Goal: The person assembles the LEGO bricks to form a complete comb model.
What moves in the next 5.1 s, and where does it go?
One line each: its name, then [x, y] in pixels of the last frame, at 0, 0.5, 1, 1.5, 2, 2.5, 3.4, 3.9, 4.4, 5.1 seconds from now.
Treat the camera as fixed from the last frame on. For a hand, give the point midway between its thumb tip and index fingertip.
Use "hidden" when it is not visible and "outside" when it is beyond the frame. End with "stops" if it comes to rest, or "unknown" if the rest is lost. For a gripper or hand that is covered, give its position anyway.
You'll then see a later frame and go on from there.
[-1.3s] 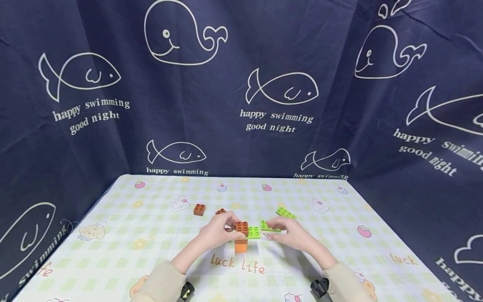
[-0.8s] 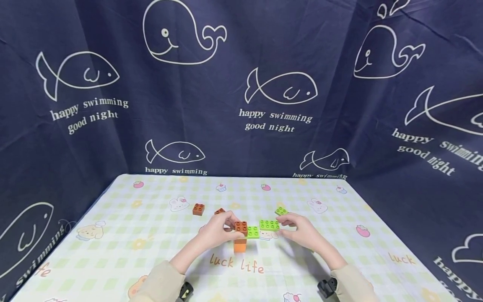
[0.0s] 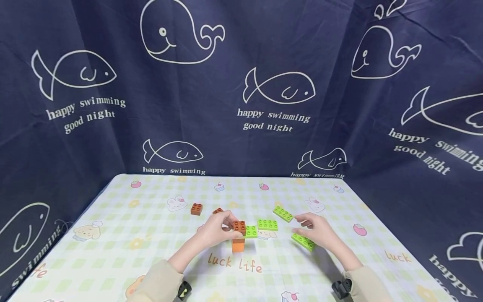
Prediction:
lime green flat LEGO plate: [303, 242] [303, 242] [303, 242] [303, 240] [302, 238] [301, 238] [301, 232] [298, 225] [293, 218] [282, 212]
right hand: [299, 224] [308, 228] [308, 233] [306, 236] [305, 240] [302, 242] [303, 235] [299, 225] [294, 218] [282, 212]

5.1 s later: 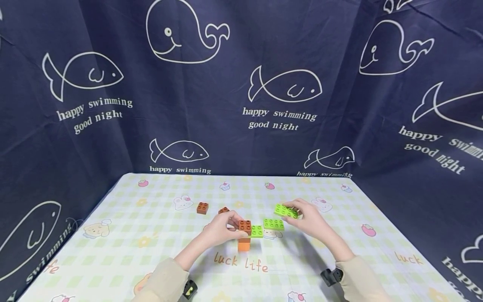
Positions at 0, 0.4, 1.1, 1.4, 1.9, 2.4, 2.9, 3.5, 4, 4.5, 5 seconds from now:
lime green flat LEGO plate: [288, 211] [281, 212] [269, 214] [264, 215] [256, 218] [253, 222] stops
right hand: [288, 212] [281, 213] [269, 215] [264, 216] [255, 219] [252, 223] [252, 224] [252, 224] [252, 225] stops

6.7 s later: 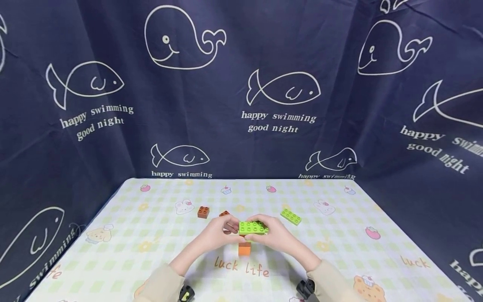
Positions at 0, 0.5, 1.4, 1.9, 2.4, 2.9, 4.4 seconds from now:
left hand: [247, 233] [241, 230] [232, 215] [232, 213] [231, 212] [231, 216] [230, 221]

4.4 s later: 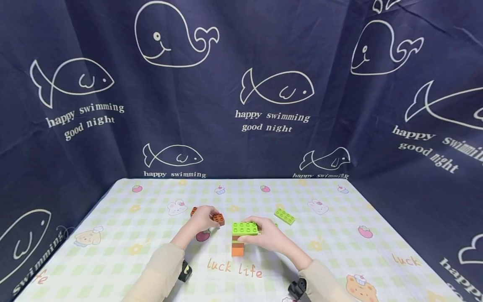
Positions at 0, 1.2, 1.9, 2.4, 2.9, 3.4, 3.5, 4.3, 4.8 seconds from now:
brown square LEGO brick: [217, 219] [214, 217] [217, 214] [220, 212] [226, 213] [235, 216] [237, 217] [239, 221] [239, 222]
left hand: [224, 221] [218, 219] [222, 215] [224, 213] [230, 214] [239, 217] [241, 218] [244, 223] [243, 225]

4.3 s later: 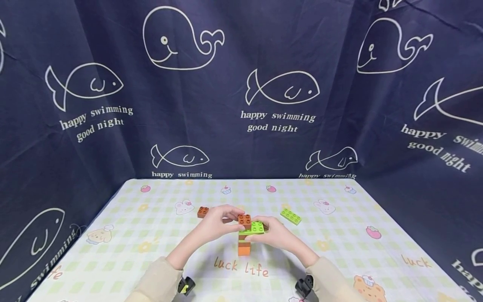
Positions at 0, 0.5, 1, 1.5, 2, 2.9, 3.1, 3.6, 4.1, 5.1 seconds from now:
right hand: [250, 233] [249, 233] [249, 233] [250, 233] [250, 232] [250, 233] [254, 234] [260, 236] [266, 234] [275, 228]

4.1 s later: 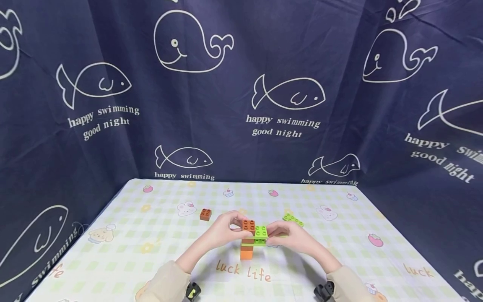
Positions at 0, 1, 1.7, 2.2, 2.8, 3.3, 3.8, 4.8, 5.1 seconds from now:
lime green flat LEGO plate: hidden [273, 231] [273, 231] [273, 231] [276, 231] [277, 233] [277, 232] [281, 221] [280, 219]
right hand: [270, 238] [279, 231] [282, 227] [280, 228] [280, 232] [280, 236] [280, 238] [283, 223] [282, 220]

